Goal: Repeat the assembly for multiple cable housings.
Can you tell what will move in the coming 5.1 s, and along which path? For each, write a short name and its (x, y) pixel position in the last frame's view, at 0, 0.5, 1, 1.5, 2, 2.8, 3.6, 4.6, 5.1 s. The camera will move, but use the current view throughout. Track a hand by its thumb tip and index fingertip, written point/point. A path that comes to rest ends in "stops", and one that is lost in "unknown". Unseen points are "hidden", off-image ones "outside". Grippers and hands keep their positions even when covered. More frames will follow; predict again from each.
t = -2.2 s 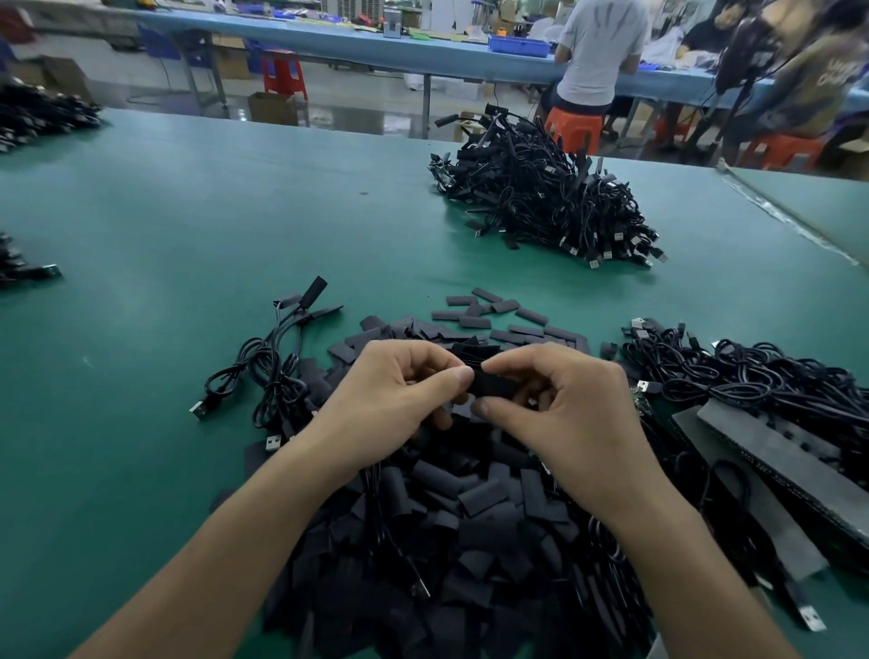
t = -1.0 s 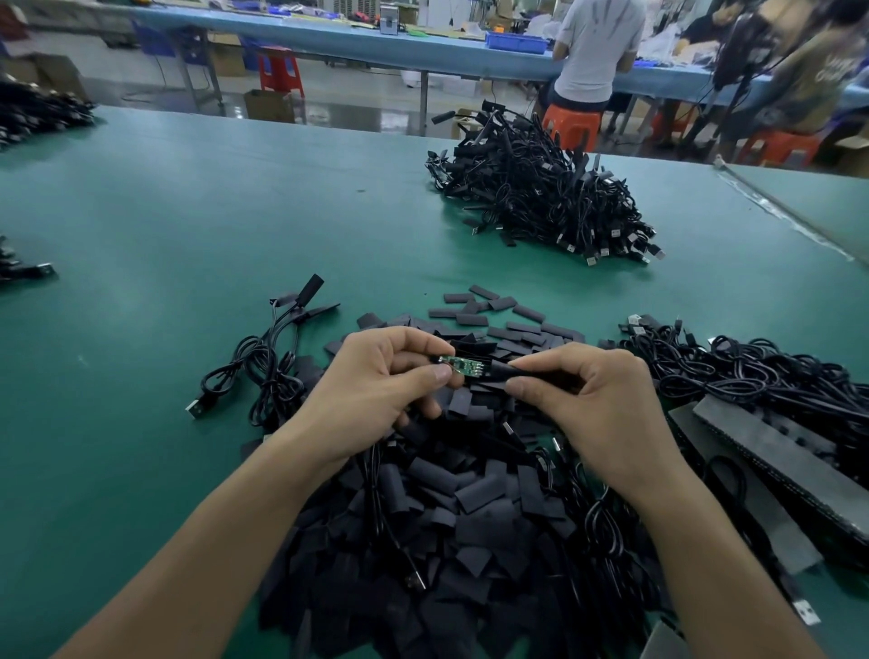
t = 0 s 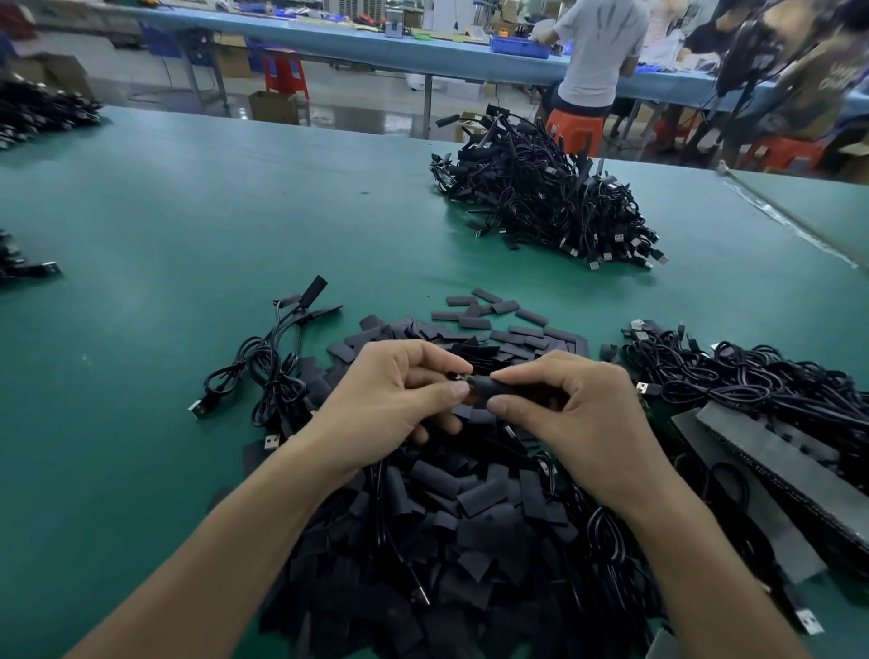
black USB cable with circuit board: (379, 492) (378, 489) (380, 494) (380, 489) (398, 480) (294, 422) hidden (299, 395) (299, 395)
black sleeve housing: (494, 390) (489, 383) (489, 386) (479, 362) (496, 354) hidden hidden (334, 324) (334, 324)
black USB cable with circuit board: hidden hidden hidden hidden hidden hidden (578, 420) (516, 415) (478, 352)
black USB cable with circuit board: hidden hidden hidden hidden hidden hidden (581, 434) (536, 425) (499, 358)
black USB cable with circuit board: hidden hidden hidden hidden hidden hidden (586, 455) (557, 444) (527, 372)
left hand: (462, 388)/(465, 376) (453, 378)/(459, 364) (449, 384)/(467, 373) (444, 369)/(440, 360) (470, 381)/(463, 358) (318, 306)/(300, 331) (410, 354)/(409, 349) (517, 451)/(512, 379) (453, 341)/(433, 373)
right hand: (490, 406)/(489, 374) (484, 396)/(483, 364) (484, 400)/(481, 366) (487, 367)/(499, 342) (519, 350)/(524, 343) (561, 430)/(569, 430) (572, 357)/(578, 329) (552, 412)/(548, 409) (558, 391)/(556, 351)

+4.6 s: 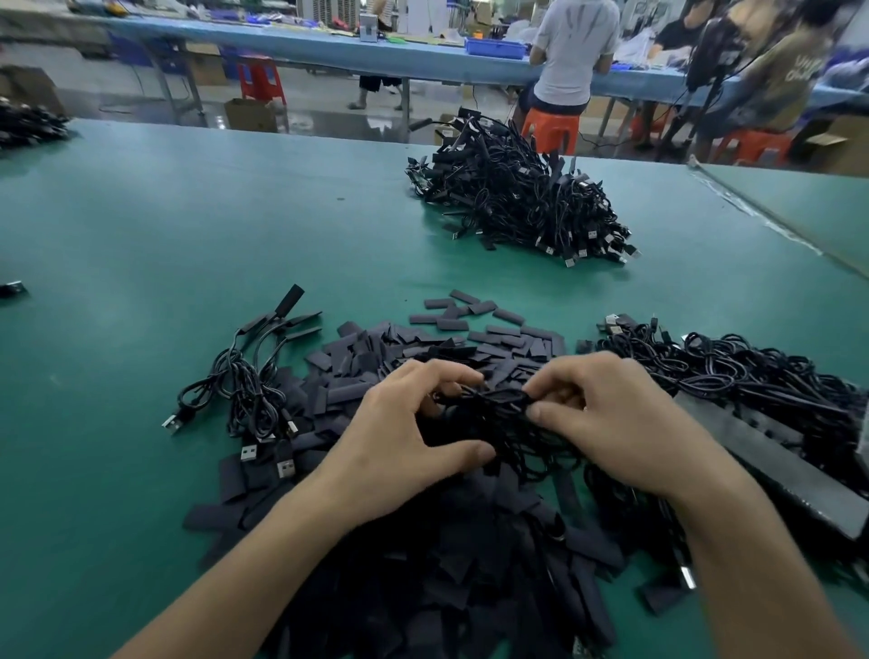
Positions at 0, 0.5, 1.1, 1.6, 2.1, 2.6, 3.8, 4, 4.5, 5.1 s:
black USB cable with circuit board: (489, 414) (448, 354) (524, 365) (517, 420) (510, 423) (466, 375) (490, 430) (501, 445) (496, 459) (494, 463)
black USB cable with circuit board: (509, 424) (469, 360) (527, 376) (528, 441) (522, 443) (484, 388) (503, 451) (512, 465) (508, 479) (507, 483)
black USB cable with circuit board: (530, 442) (496, 372) (538, 392) (536, 468) (533, 470) (501, 408) (517, 478) (523, 492) (518, 513) (518, 517)
left hand: (491, 451)/(483, 379) (422, 344)/(403, 378) (501, 458)/(490, 419) (497, 404)/(470, 337) (469, 367)/(464, 336) (384, 301)/(379, 301) (435, 362)/(421, 349) (470, 373)/(464, 359) (456, 353)/(451, 363) (456, 362)/(451, 372)
right hand: (525, 410)/(520, 407) (529, 389)/(524, 349) (564, 323)/(574, 281) (505, 339)/(494, 303) (502, 344)/(506, 322) (488, 370)/(502, 381) (478, 349)/(504, 410) (463, 361)/(462, 346) (460, 360)/(463, 357) (461, 364)/(443, 371)

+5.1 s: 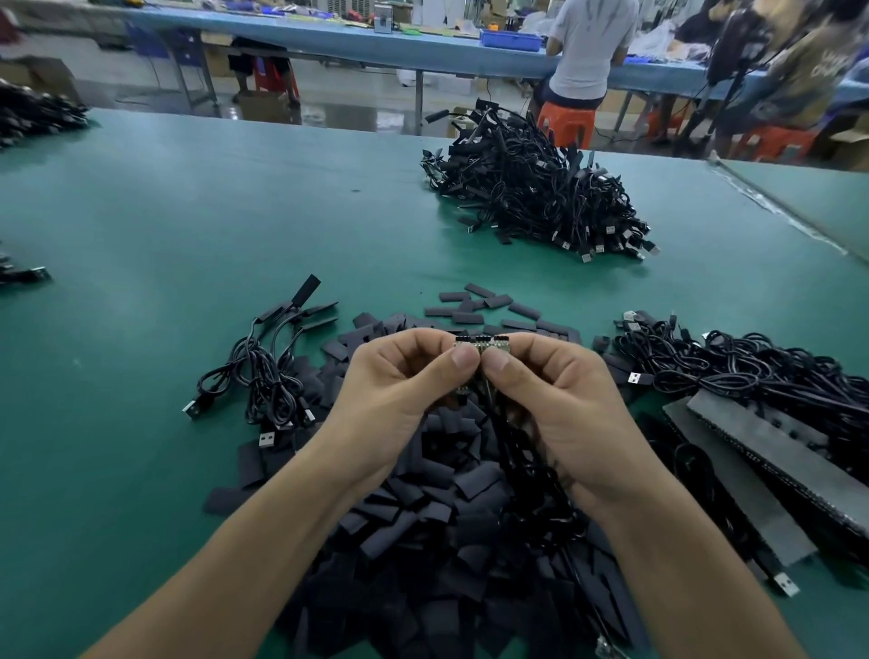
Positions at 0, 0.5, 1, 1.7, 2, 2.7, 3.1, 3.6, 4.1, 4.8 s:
black USB cable with circuit board: (516, 455) (469, 378) (446, 329) (428, 414) (476, 388) (419, 379) (439, 368) (420, 341) (451, 341) (341, 366)
black USB cable with circuit board: (530, 476) (610, 413) (588, 412) (523, 442) (525, 416) (518, 437) (527, 414) (516, 444) (509, 368) (497, 399)
black USB cable with circuit board: (540, 510) (602, 440) (564, 446) (543, 484) (516, 450) (541, 475) (548, 448) (537, 472) (536, 437) (599, 448)
left hand: (479, 354)/(474, 364) (373, 283)/(390, 296) (310, 245)/(319, 266) (399, 280)/(410, 301) (432, 306)/(435, 328) (413, 316)/(378, 286) (437, 361)/(379, 353) (388, 297)/(326, 329) (466, 346)/(395, 330) (291, 235)/(299, 278)
right hand: (484, 355)/(466, 363) (613, 299)/(619, 312) (637, 294)/(638, 308) (500, 328)/(443, 391) (605, 293)/(548, 294) (473, 370)/(489, 380) (512, 349)/(523, 342) (482, 399)/(491, 400) (492, 351)/(512, 325) (529, 383)/(553, 403)

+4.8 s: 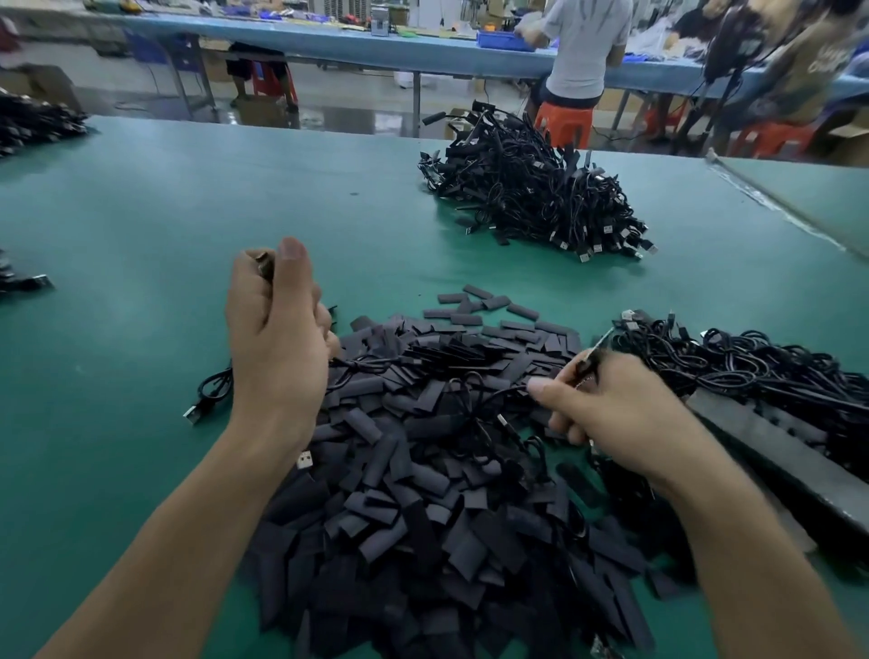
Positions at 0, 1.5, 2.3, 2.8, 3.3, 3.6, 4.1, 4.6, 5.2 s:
black USB cable with circuit board: (339, 370) (400, 439) (400, 444) (402, 445) (398, 455) (393, 456) (392, 459) (390, 466) (398, 458)
black USB cable with circuit board: (496, 401) (451, 425) stops
black USB cable with circuit board: (597, 448) hidden hidden (575, 525) stops
black sleeve housing: hidden hidden hidden (464, 377) (474, 388) (498, 365) (495, 374) (481, 389) (490, 383)
left hand: (287, 241)/(297, 283) (423, 360)/(436, 378) (423, 363)/(437, 379) (434, 359)/(445, 365) (438, 364)/(436, 375) (432, 359)/(438, 375) (437, 364)/(440, 387) (450, 375)/(454, 401) (454, 393)/(456, 391)
right hand: (528, 384)/(552, 403) (472, 387)/(483, 369) (478, 374)/(467, 374) (483, 361)/(473, 367) (458, 396)/(458, 372) (484, 377)/(484, 353) (483, 389)/(482, 359) (466, 401)/(458, 375) (477, 392)/(470, 363)

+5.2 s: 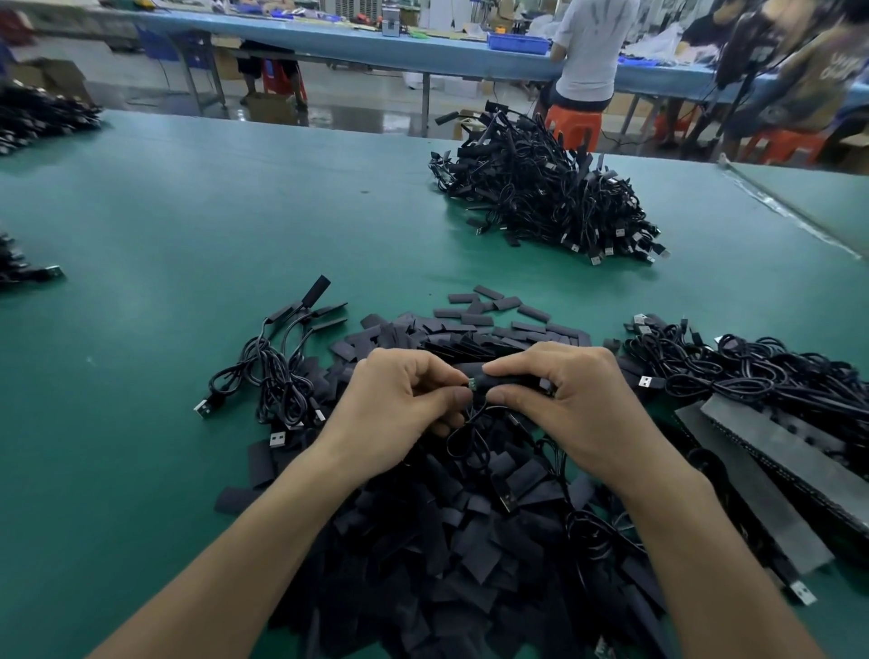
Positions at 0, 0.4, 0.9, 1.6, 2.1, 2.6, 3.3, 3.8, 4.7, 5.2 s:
black USB cable with circuit board: (410, 459) (410, 461) (410, 459) (415, 427) (422, 428) (464, 403) (306, 405) (292, 377) stops
black USB cable with circuit board: (470, 432) (470, 432) (470, 432) (470, 432) (470, 432) (470, 432) (468, 427) (485, 451) (407, 394) (403, 424)
black USB cable with circuit board: (591, 530) (591, 530) (591, 530) (591, 530) (591, 530) (591, 530) (591, 509) (555, 457) (626, 407) (592, 524)
black sleeve housing: (502, 385) (499, 382) (497, 381) (478, 357) (474, 359) (534, 316) (401, 312) (291, 309) stops
left hand: (464, 394)/(467, 392) (458, 387)/(465, 387) (459, 385)/(468, 374) (446, 372)/(440, 365) (452, 375)/(439, 367) (482, 406)/(465, 396) (332, 327)/(293, 295) (513, 389)/(497, 375) (351, 257)/(365, 264) (441, 337)/(454, 324)
right hand: (488, 394)/(482, 364) (482, 395)/(480, 365) (476, 398)/(475, 368) (486, 370)/(495, 337) (487, 354)/(491, 350) (553, 310)/(554, 317) (539, 409)/(557, 394) (512, 376)/(523, 364) (654, 258)/(636, 294) (511, 379)/(506, 362)

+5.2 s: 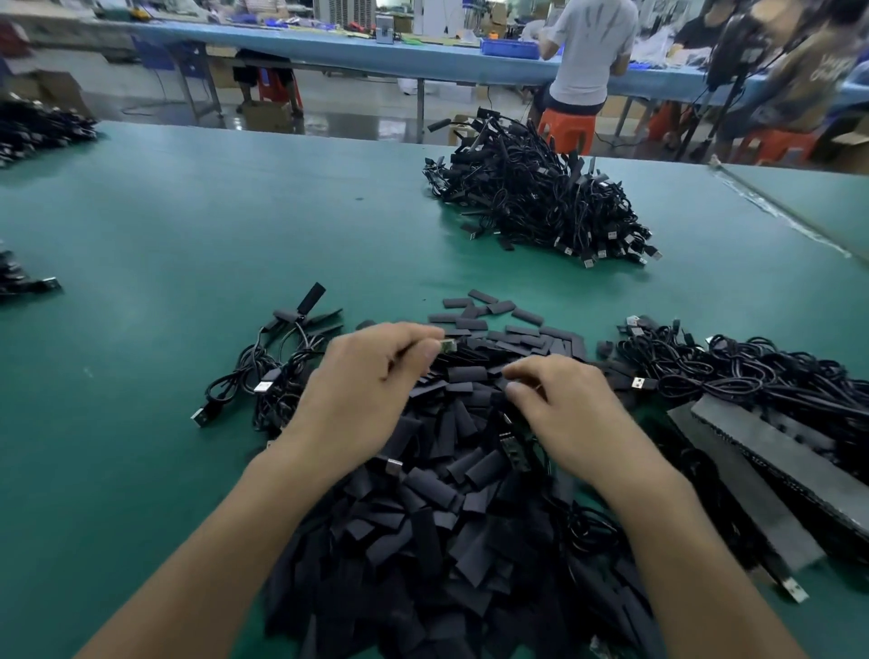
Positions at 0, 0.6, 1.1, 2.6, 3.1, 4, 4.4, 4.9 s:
black USB cable with circuit board: (396, 428) (397, 441) (399, 434) (373, 486) (361, 488) (343, 486) (347, 482) (417, 386)
black sleeve housing: hidden hidden (475, 368) (511, 378) (515, 382) (492, 393) (469, 361) (498, 339)
left hand: (435, 342)/(447, 329) (431, 357)/(432, 362) (450, 354)/(455, 341) (456, 382)/(473, 357) (460, 390)/(467, 380) (455, 395)/(459, 376) (442, 378)/(436, 364) (468, 380)/(446, 375)
right hand: (505, 382)/(500, 365) (490, 381)/(487, 384) (490, 367)/(484, 361) (489, 400)/(490, 363) (497, 399)/(497, 368) (470, 404)/(467, 368) (478, 362)/(484, 333) (517, 335)/(521, 322)

